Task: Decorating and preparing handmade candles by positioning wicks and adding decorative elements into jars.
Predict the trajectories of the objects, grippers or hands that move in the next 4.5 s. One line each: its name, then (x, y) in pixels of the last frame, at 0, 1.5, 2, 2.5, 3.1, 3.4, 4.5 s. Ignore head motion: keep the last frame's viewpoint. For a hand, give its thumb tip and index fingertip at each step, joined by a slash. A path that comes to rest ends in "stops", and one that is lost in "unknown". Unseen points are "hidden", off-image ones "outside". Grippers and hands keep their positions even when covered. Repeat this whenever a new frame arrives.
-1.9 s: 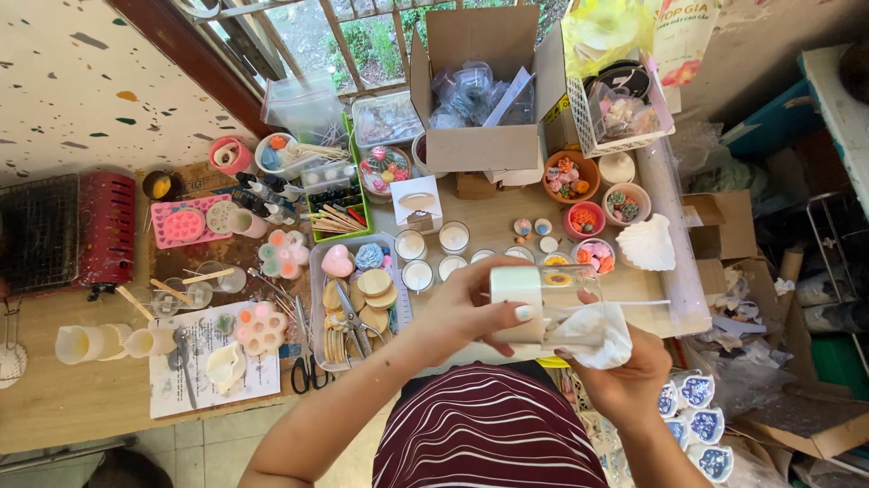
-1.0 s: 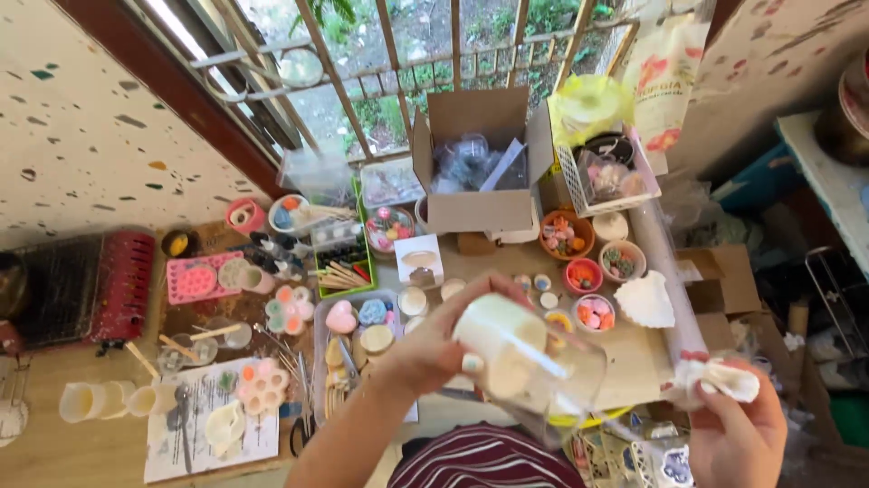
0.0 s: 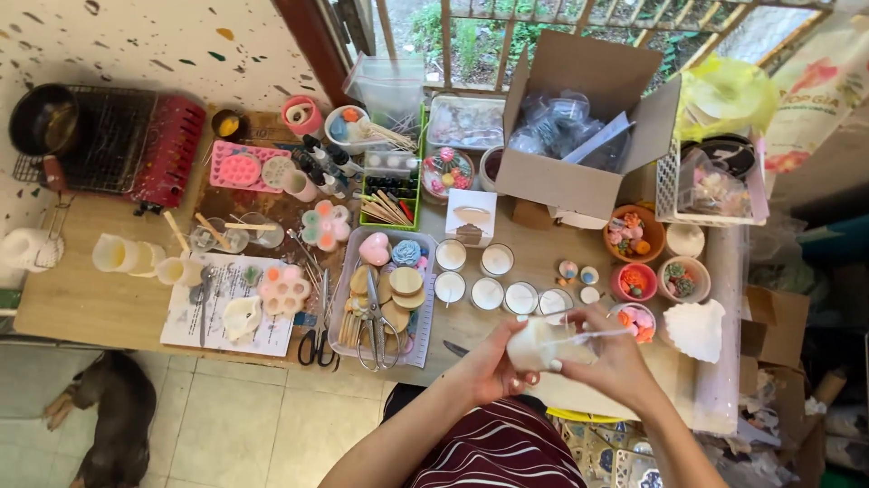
glass jar candle with long wick: (549, 346) (533, 261) hidden hidden hidden hidden hidden
glass jar candle with long wick: (451, 253) (448, 254) (412, 286) (525, 326) (550, 277) (563, 304) (542, 333)
crumpled white tissue: (576, 350) hidden (489, 272) (622, 292) (567, 365) (667, 318) (637, 389)
left hand: (520, 319)/(546, 335) (316, 403)/(313, 397) (383, 329)/(375, 277) (478, 264)/(523, 279) (498, 235)/(524, 251) (509, 235)/(530, 260) (532, 342)/(525, 259)
right hand: (557, 367)/(565, 321) (466, 242)/(470, 243) (477, 272)/(467, 273) (626, 307)/(650, 256) (578, 374)/(563, 356) (687, 335)/(704, 329) (668, 406)/(660, 387)

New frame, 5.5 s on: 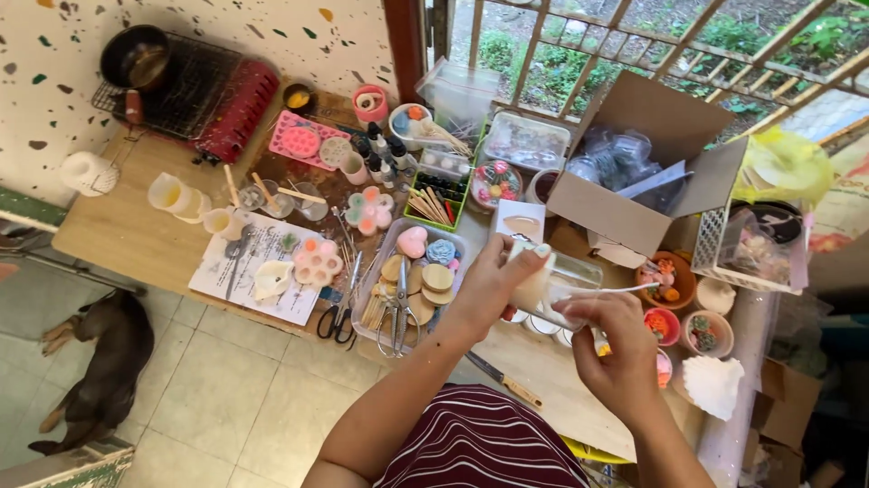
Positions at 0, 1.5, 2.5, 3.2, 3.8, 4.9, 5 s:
glass jar candle with long wick: (550, 282) (548, 285) (574, 308) (576, 314) (584, 327) (573, 308) (575, 309)
crumpled white tissue: (576, 312) (589, 301) (589, 339) (607, 357) (623, 352) (665, 323) (636, 329)
left hand: (538, 249)/(530, 252) (548, 274)/(531, 246) (549, 268)/(574, 301) (541, 291)/(568, 315) (552, 304)/(601, 319) (564, 353)/(559, 272) (564, 356)/(566, 287)
right hand: (579, 323)/(571, 308) (653, 348)/(608, 283) (592, 354)/(599, 337) (594, 358)/(601, 350) (613, 364)/(613, 338) (677, 341)/(697, 319) (657, 348)/(664, 317)

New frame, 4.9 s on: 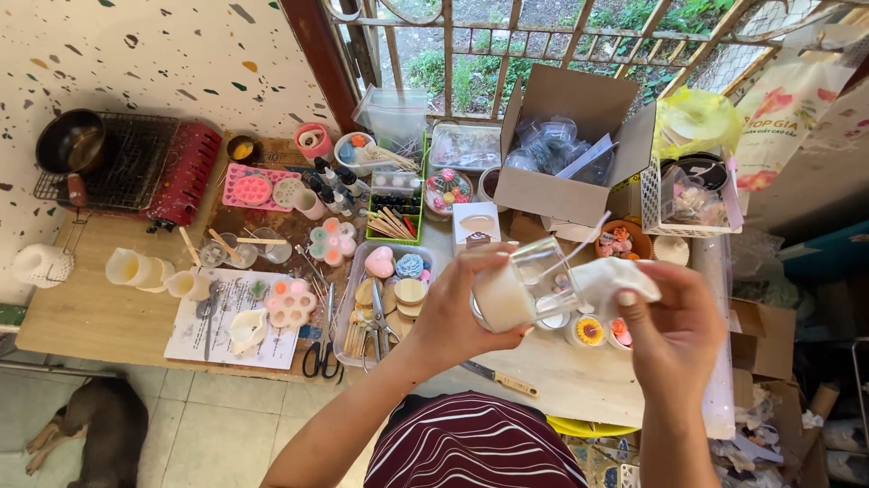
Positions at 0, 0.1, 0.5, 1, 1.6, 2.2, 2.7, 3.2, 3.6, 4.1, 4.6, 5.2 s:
glass jar candle with long wick: (523, 286) (524, 287) (540, 300) (545, 315) (538, 323) (543, 320) (544, 316) (553, 321) (546, 315) (539, 303) (507, 280) (489, 296)
crumpled white tissue: (611, 283) (588, 294) (583, 316) (581, 330) (567, 357) (581, 350) (578, 351) (587, 346) (576, 359) (574, 330) (675, 329) (529, 301)
left hand: (525, 331)/(501, 256) (526, 334)/(509, 268) (524, 315)/(534, 319) (530, 340)/(540, 344) (514, 322)/(540, 296) (521, 376)/(552, 306) (528, 348)/(539, 294) (525, 371)/(561, 295) (526, 324)/(541, 286) (514, 347)/(554, 307) (494, 322)/(512, 279) (462, 293)/(490, 287)
right hand: (624, 297)/(638, 273) (609, 308)/(611, 279) (598, 334)/(585, 291) (573, 340)/(569, 307) (554, 369)/(559, 355) (565, 363)/(573, 342) (557, 363)/(567, 343) (566, 358)/(573, 337) (553, 361)/(567, 350) (562, 340)/(565, 318) (663, 328)/(665, 318) (508, 318)/(509, 256)

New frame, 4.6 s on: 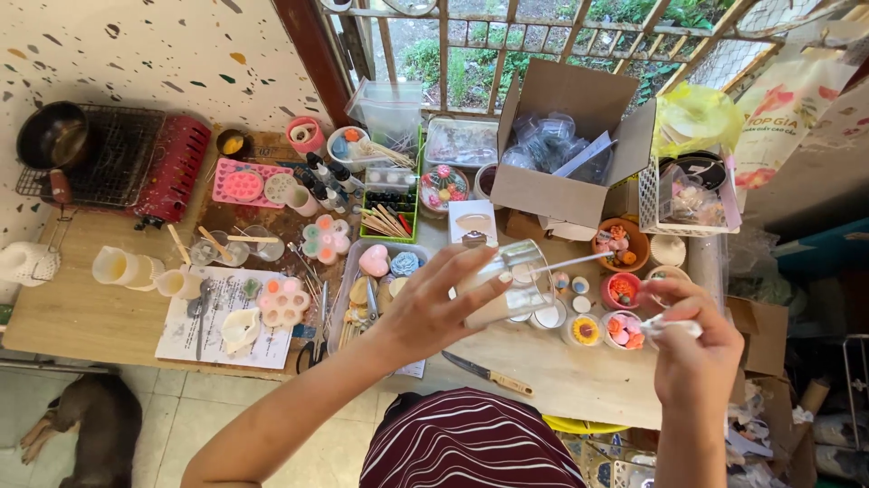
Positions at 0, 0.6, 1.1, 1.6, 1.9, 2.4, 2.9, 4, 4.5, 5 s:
glass jar candle with long wick: (502, 282) (483, 296) (460, 249) (454, 256) (460, 261) stops
glass jar candle with long wick: hidden hidden (514, 297) (514, 297) (514, 297) (524, 310) (544, 339) (565, 327) (546, 311) (555, 332)
crumpled white tissue: (671, 328) (524, 301) hidden hidden hidden hidden hidden hidden (611, 345) (597, 332)
left hand: (489, 323)/(508, 281) (457, 293)/(485, 286) (293, 388)/(303, 396) (310, 418)/(314, 411) (320, 405)/(309, 399) (369, 357)/(364, 349) (496, 323)/(515, 300) (539, 290)/(551, 297) (514, 276)/(536, 289) (518, 296)/(551, 301)
right hand: (659, 327)/(661, 318) (504, 319)/(504, 256) (452, 250)/(476, 248) (441, 266)/(465, 259) (494, 299)/(493, 310) (525, 321)/(520, 332) (559, 367)/(567, 390) (593, 345)/(592, 314) (614, 354)/(614, 332) (615, 345)/(609, 324)

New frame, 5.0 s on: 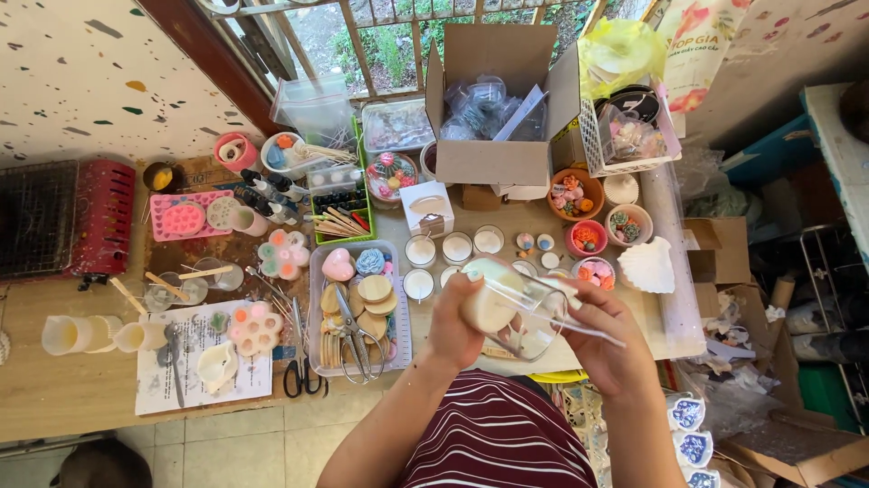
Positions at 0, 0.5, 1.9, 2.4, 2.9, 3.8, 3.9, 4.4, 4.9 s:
glass jar candle with long wick: (511, 306) (518, 324) (506, 314) (516, 317) (522, 314) (503, 312) (499, 312) (512, 319) (506, 319)
crumpled white tissue: (559, 293) (558, 294) (551, 300) (544, 304) (556, 299) (576, 301) (575, 302) (551, 308) (577, 297)
left hand: (469, 277)/(506, 273) (477, 282)/(526, 290) (472, 286)/(502, 280) (496, 305)/(506, 284) (509, 302)/(506, 283) (456, 288)/(493, 292) (455, 288)/(491, 294) (499, 309)/(493, 289) (474, 298)/(487, 287)
right hand: (578, 302)/(570, 282) (559, 308)/(570, 279) (560, 329)/(567, 309) (530, 314)/(531, 286) (535, 296)/(548, 288) (577, 300)/(581, 287) (577, 300)/(581, 286) (536, 303)/(540, 294) (570, 286)/(561, 283)

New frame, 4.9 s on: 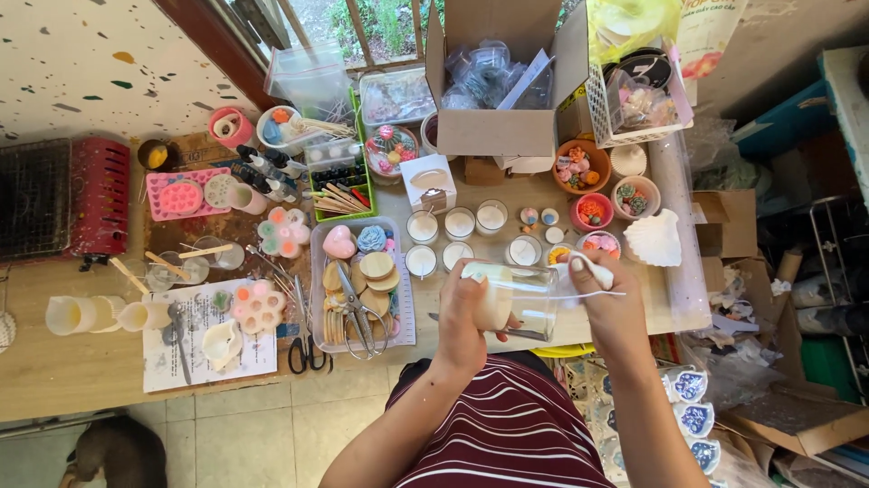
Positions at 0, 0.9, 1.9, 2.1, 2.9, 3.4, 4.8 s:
glass jar candle with long wick: (508, 300) (524, 304) (466, 263) (498, 302) (483, 256) (478, 244) (478, 244)
glass jar candle with long wick: (458, 255) (458, 255) (458, 255) (458, 255) (458, 255) (449, 258) (424, 283)
crumpled white tissue: (581, 275) (543, 304) (562, 326) (540, 314) hidden hidden (523, 294)
left hand: (475, 279)/(489, 268) (513, 320)/(504, 272) (422, 251)/(457, 250) (463, 281)/(490, 297) (415, 336)/(421, 334) (409, 325)/(415, 322) (456, 320)/(449, 251)
right hand: (574, 264)/(565, 262) (522, 303)/(513, 286) (555, 343)/(528, 296) (513, 337)/(516, 269) (484, 282)/(485, 243) (458, 285)/(459, 268) (542, 297)/(547, 266)

